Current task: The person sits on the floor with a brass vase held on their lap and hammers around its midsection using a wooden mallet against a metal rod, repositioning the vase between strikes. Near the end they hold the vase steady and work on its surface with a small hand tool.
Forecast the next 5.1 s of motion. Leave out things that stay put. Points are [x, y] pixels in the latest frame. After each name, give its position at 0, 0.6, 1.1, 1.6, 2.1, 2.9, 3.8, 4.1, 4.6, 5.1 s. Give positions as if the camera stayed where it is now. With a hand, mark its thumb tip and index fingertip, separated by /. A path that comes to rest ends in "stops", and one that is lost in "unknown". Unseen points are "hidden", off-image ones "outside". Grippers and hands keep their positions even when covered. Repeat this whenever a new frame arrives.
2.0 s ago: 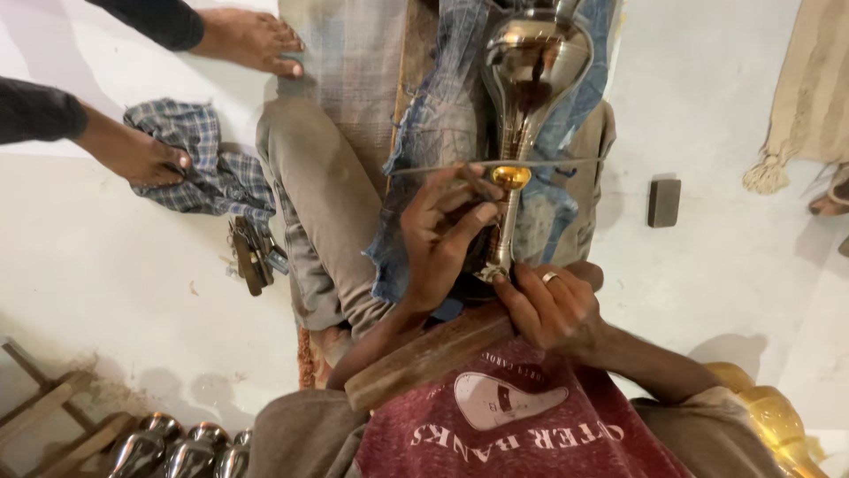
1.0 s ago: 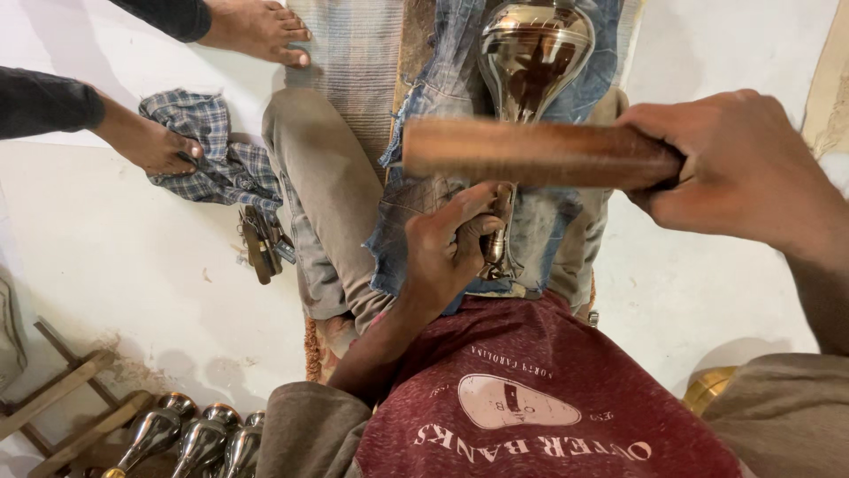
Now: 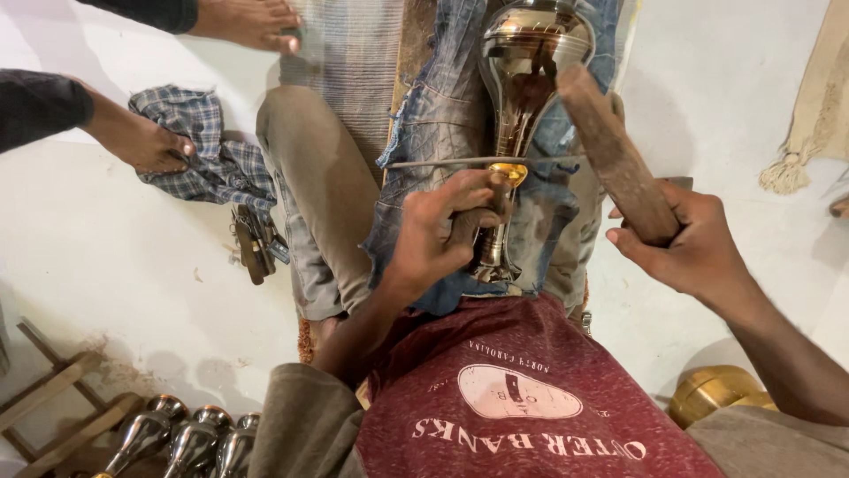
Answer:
wooden mallet stick: [629, 173] [586, 119] [528, 135] [602, 130] [573, 103] [609, 168] [599, 216] [593, 176] [583, 142] [676, 124]
small metal chisel: [499, 194] [491, 190] [476, 208] [497, 197] [483, 196] [485, 215] [501, 198] [489, 167] [501, 182] [527, 171]
left hand: [476, 210]/[501, 171] [475, 205]/[488, 177] [469, 216]/[471, 193] [464, 214]/[496, 178] [475, 208]/[480, 180] [493, 215]/[495, 199] [487, 208]/[521, 198] [502, 185]/[496, 149] [482, 197]/[492, 158] [495, 218]/[525, 145]
right hand: [614, 237]/[622, 219] [645, 176]/[633, 150] [590, 161]/[583, 133] [620, 197]/[632, 176] [615, 171]/[597, 150] [674, 194]/[660, 167] [615, 249]/[618, 236] [560, 231]/[569, 220] [614, 189]/[608, 115] [669, 201]/[679, 155]

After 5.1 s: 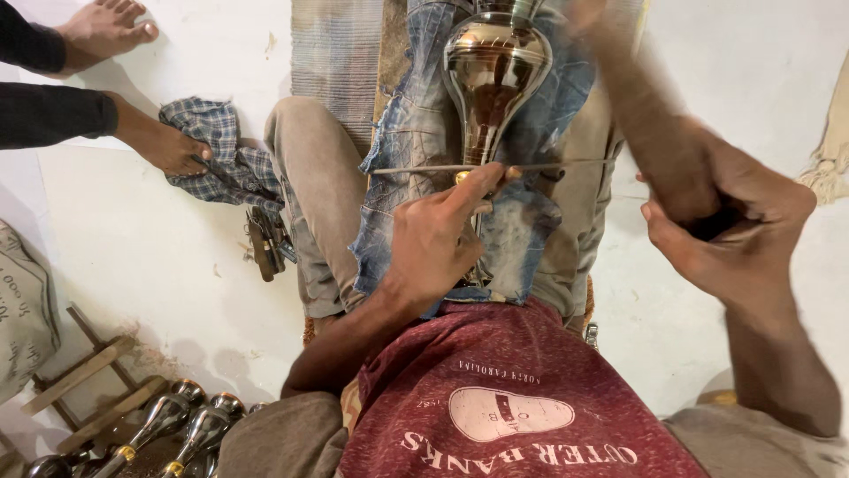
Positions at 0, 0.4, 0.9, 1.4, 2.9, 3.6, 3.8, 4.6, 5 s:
wooden mallet stick: [657, 139] [654, 189] [527, 293] [466, 325] [623, 328] [573, 187] [532, 131] [534, 99] [557, 112]
small metal chisel: [500, 183] [533, 175] [443, 147] [435, 179] [515, 249] [455, 175] [451, 168] [453, 171] [446, 192]
shiny brass vase with gold collar: [490, 109] [490, 109] [490, 109] [489, 94] [492, 88] stops
left hand: [469, 229]/[495, 157] [487, 221]/[523, 164] [460, 174]/[451, 130] [451, 193]/[438, 168] [487, 210]/[518, 243] [455, 188]/[460, 153] [462, 184]/[458, 152] [454, 195]/[454, 156] [454, 199]/[433, 165]
right hand: [650, 220]/[658, 172] [639, 246]/[653, 187] [522, 308]/[536, 267] [491, 283]/[492, 275] [620, 338]/[627, 340] [562, 238]/[600, 176] [559, 194]/[548, 108] [593, 123]/[506, 78] [601, 151]/[520, 79]

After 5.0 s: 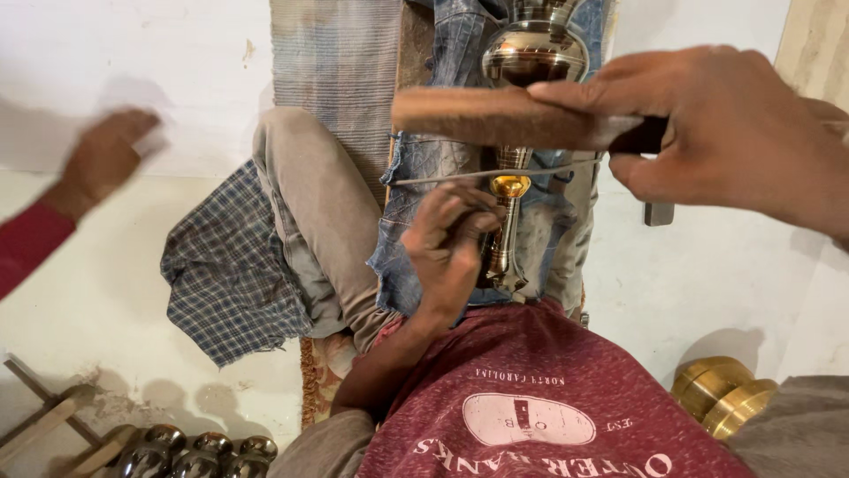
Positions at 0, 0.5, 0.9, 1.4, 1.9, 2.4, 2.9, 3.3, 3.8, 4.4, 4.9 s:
wooden mallet stick: [590, 122] [604, 138] [624, 151] [634, 164] [654, 174] [688, 244] [607, 260] [583, 175] [611, 145] [626, 166] [618, 160]
small metal chisel: [478, 202] [488, 202] [491, 207] [495, 213] [523, 199] [555, 219] [488, 187] [477, 208] [483, 210] [478, 214] [471, 212]
left hand: [482, 208]/[467, 176] [481, 208]/[473, 185] [484, 208]/[480, 187] [487, 205]/[494, 186] [491, 238]/[527, 177] [492, 229]/[561, 209] [499, 202]/[499, 169] [476, 218]/[475, 188] [470, 224]/[467, 181] [463, 221]/[465, 195] [461, 221]/[463, 191]
right hand: [633, 157]/[554, 92] [638, 169]/[569, 114] [662, 177]/[574, 144] [682, 189]/[602, 154] [691, 219]/[672, 163] [645, 284]/[672, 258] [584, 299]/[617, 254] [605, 201]/[573, 151] [664, 161]/[551, 130] [661, 191]/[563, 151] [651, 194]/[581, 132]

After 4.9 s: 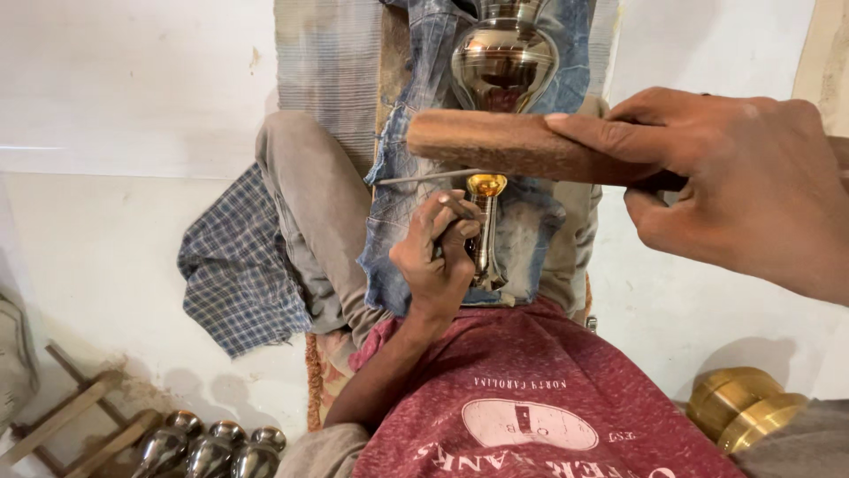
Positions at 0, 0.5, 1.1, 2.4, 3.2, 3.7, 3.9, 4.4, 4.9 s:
wooden mallet stick: [610, 153] [595, 164] [604, 162] [616, 196] [616, 266] [556, 184] [579, 154] [591, 177] [599, 185]
small metal chisel: [460, 210] [464, 209] [472, 209] [517, 205] [448, 181] [473, 210] [475, 209] [470, 226] [469, 226]
left hand: [452, 220]/[450, 188] [455, 215]/[455, 189] [455, 223]/[460, 198] [478, 258]/[509, 198] [469, 198]/[479, 176] [463, 224]/[469, 190] [466, 218]/[472, 191] [454, 227]/[459, 208] [464, 228]/[463, 209]
right hand: [648, 189]/[569, 124] [629, 200]/[555, 139] [619, 182]/[577, 146] [617, 242]/[619, 174] [577, 293]/[599, 266] [593, 230]/[575, 168] [617, 199]/[583, 124] [627, 204]/[535, 153] [646, 217]/[580, 165]

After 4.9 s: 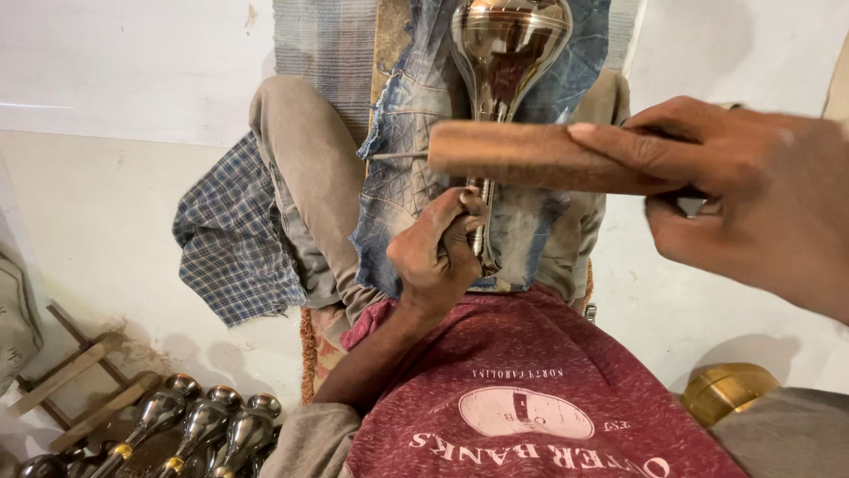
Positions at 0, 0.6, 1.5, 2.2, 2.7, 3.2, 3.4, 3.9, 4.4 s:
wooden mallet stick: [617, 162] [637, 178] [688, 182] [652, 211] [592, 180] [619, 181] [621, 193] [636, 195] [509, 295]
small metal chisel: [471, 203] [480, 208] [536, 188] [460, 166] [497, 192] [481, 223] [485, 220] [494, 212] [436, 161]
left hand: [465, 206]/[464, 185] [466, 244]/[478, 190] [489, 238]/[531, 178] [478, 197]/[476, 146] [477, 211]/[489, 169] [465, 222]/[476, 188] [463, 235]/[466, 198] [481, 250]/[494, 195] [463, 186]/[447, 146]
right hand: [667, 200]/[597, 139] [675, 207]/[620, 173] [665, 223]/[693, 172] [617, 249]/[652, 189] [617, 226]/[609, 157] [658, 211]/[573, 148] [645, 228]/[549, 171] [672, 231]/[638, 181] [521, 299]/[515, 262]

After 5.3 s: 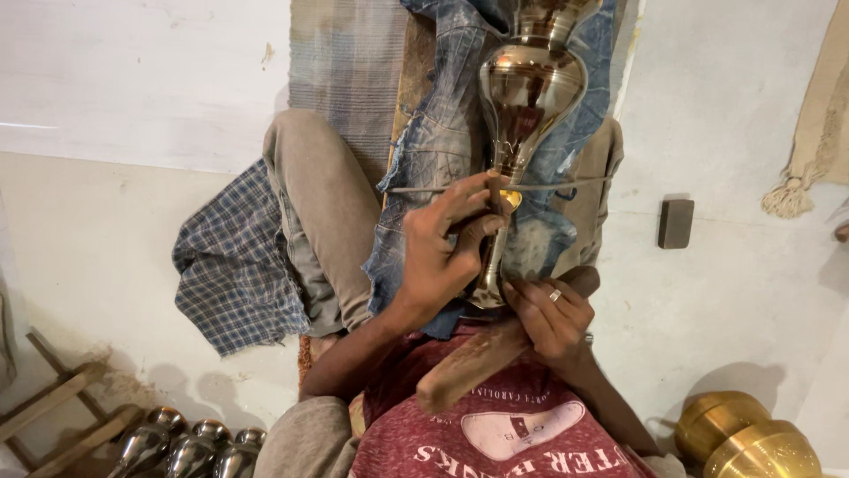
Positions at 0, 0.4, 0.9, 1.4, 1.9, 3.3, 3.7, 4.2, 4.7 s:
wooden mallet stick: [504, 340] [560, 284] [646, 168] [635, 241] [627, 260] [611, 145] [610, 163] [630, 247] [660, 322]
small metal chisel: [496, 194] [507, 217] [515, 211] [507, 230] [532, 227] [484, 215] [490, 226] [520, 226] [542, 269]
left hand: [491, 215]/[493, 172] [487, 232]/[507, 192] [481, 252]/[510, 189] [485, 268]/[516, 204] [485, 251]/[525, 220] [471, 228]/[478, 203] [479, 249]/[488, 208] [475, 264]/[517, 216] [503, 246]/[539, 254]
right hand: [508, 304]/[509, 281] [546, 283]/[551, 268] [634, 219]/[665, 139] [650, 273]/[621, 225] [639, 305]/[638, 244] [653, 197]/[568, 92] [653, 213]/[581, 118] [653, 288]/[645, 223] [613, 309]/[629, 312]

